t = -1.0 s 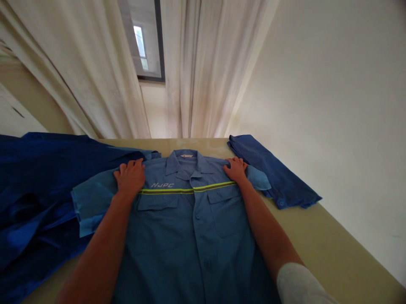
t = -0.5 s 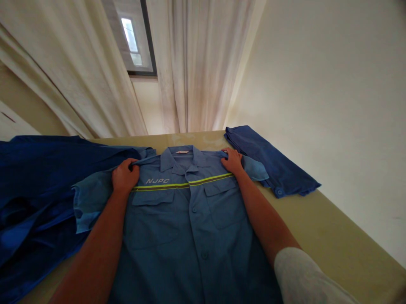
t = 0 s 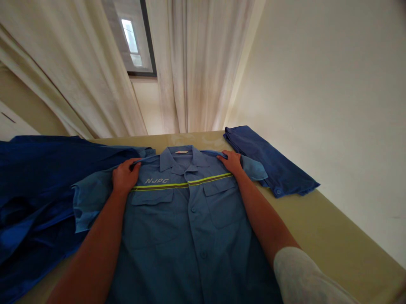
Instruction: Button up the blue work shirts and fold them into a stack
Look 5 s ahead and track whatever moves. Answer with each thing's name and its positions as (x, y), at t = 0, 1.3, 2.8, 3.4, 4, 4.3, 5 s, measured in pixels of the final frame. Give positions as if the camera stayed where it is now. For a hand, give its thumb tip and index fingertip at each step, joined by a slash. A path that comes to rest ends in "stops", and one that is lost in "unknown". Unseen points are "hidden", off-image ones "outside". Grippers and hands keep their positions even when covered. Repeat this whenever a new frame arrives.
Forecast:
light blue work shirt with thin yellow stripe: (193, 220) (193, 221) (194, 225) (194, 247) (191, 253) (193, 250) (189, 248)
left hand: (139, 163)/(140, 160) (130, 163)/(134, 164) (142, 176)/(137, 175) (102, 196)/(87, 187) (145, 198)/(145, 181) (142, 210)/(133, 193) (104, 211)/(115, 197)
right hand: (218, 156)/(220, 156) (235, 145)/(237, 157) (237, 169)/(232, 169) (153, 208)/(156, 184) (160, 182)/(153, 185) (165, 181)/(170, 169) (165, 184)/(166, 174)

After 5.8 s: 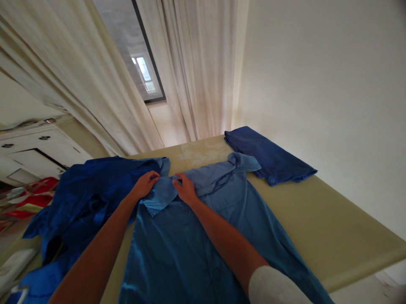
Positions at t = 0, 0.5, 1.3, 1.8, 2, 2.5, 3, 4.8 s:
left hand: (158, 178)/(159, 178) (162, 179)/(161, 180) (157, 178)/(154, 176) (158, 184)/(148, 185) (151, 186)/(147, 191) (144, 205)/(145, 196) (143, 189)/(144, 192) (193, 191)/(190, 182)
right hand: (174, 181)/(175, 175) (176, 179)/(174, 178) (176, 178)/(177, 176) (179, 182)/(177, 179) (179, 182)/(176, 179) (167, 189)/(167, 184) (170, 190)/(168, 189) unknown

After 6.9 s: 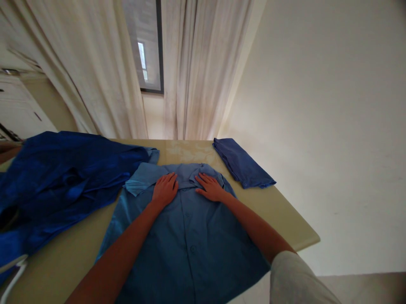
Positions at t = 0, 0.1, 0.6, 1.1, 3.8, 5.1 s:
light blue work shirt with thin yellow stripe: (188, 224) (188, 224) (187, 221) (187, 222) (176, 215) (171, 239)
left hand: (176, 182)/(178, 176) (177, 182)/(177, 177) (177, 182)/(177, 178) (177, 182)/(177, 178) (111, 234)/(108, 227) (100, 241)/(96, 235)
right hand: (196, 189)/(196, 175) (195, 186)/(195, 174) (199, 174)/(202, 165) (207, 168)/(213, 161) (248, 192)/(243, 183) (235, 207)/(235, 200)

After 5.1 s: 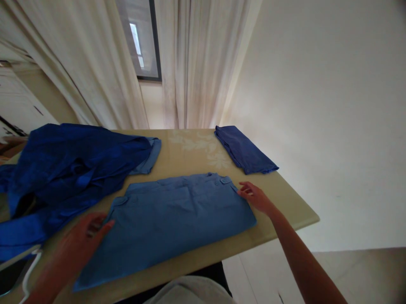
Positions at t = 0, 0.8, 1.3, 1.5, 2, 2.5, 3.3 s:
light blue work shirt with thin yellow stripe: (178, 221) (176, 221) (176, 220) (175, 220) (176, 212) (180, 219) (241, 143)
left hand: (112, 223)/(109, 218) (138, 194)/(142, 193) (143, 192)/(139, 194) (141, 188)/(138, 190) (146, 181)/(147, 180) (152, 186)/(152, 186) (212, 173)/(215, 172)
right hand: (238, 192)/(238, 186) (222, 185)/(222, 179) (220, 180)/(222, 178) (222, 182)/(223, 178) (216, 176)/(216, 171) (213, 194)/(212, 185) (208, 140)/(204, 134)

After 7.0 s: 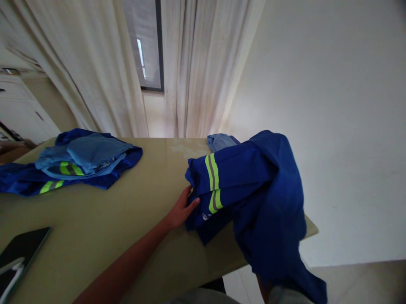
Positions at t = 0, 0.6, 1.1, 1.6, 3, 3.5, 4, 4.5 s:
royal blue work shirt with reflective stripe: (257, 186) (238, 197) (224, 205) (176, 214) (184, 206) (164, 209) (171, 212) (171, 209)

